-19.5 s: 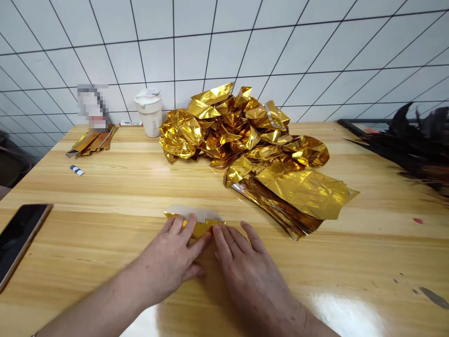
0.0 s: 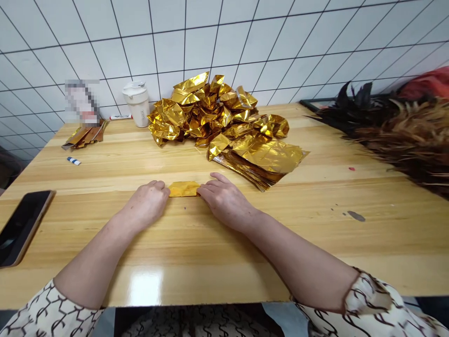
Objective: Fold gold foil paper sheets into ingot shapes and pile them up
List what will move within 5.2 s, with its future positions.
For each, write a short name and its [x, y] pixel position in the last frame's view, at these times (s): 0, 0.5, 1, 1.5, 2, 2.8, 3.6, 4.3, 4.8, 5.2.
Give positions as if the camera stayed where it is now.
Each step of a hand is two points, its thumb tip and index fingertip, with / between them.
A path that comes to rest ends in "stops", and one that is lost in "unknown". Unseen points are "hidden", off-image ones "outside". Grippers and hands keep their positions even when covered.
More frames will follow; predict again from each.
folded gold foil sheet: [184, 189] [186, 188] [186, 187] [185, 188] [186, 190] [187, 199] [183, 194] [183, 194] [190, 189] [184, 188]
left hand: [163, 194]/[164, 200] [170, 196]/[168, 196] [171, 194]/[172, 194] [165, 182]/[170, 187] [162, 182]/[167, 184] [172, 186]/[175, 187] [166, 188]/[173, 183] [171, 197]/[171, 197] [182, 200]/[186, 191] [191, 220]/[189, 185]
right hand: [204, 192]/[200, 199] [203, 192]/[201, 200] [203, 188]/[200, 196] [201, 187]/[198, 190] [204, 179]/[194, 180] [210, 199]/[193, 186] [196, 192]/[192, 190] [197, 197]/[198, 196] [199, 187]/[197, 191] [182, 213]/[179, 185]

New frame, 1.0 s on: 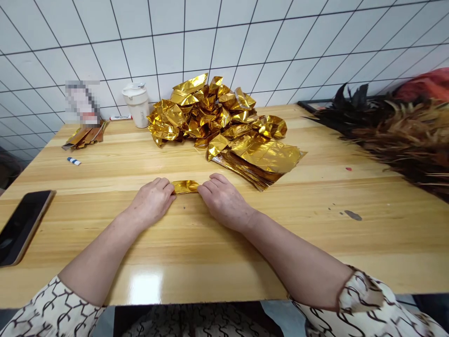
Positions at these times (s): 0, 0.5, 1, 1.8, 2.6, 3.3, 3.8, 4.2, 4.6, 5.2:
folded gold foil sheet: [185, 187] [184, 188] [185, 189] [186, 199] [182, 194] [183, 194] [189, 189] [183, 188] stops
left hand: [171, 194]/[171, 194] [165, 182]/[170, 187] [161, 182]/[166, 184] [171, 186]/[174, 187] [165, 188]/[173, 183] [171, 196]/[170, 197] [181, 200]/[186, 191] [190, 220]/[188, 185] [184, 215]/[178, 188] [171, 199]/[170, 199]
right hand: [202, 188]/[199, 196] [200, 186]/[197, 190] [203, 179]/[194, 180] [209, 199]/[193, 186] [195, 192]/[192, 190] [196, 197]/[197, 196] [198, 187]/[197, 191] [181, 212]/[178, 185] [186, 209]/[184, 185] [193, 201]/[190, 184]

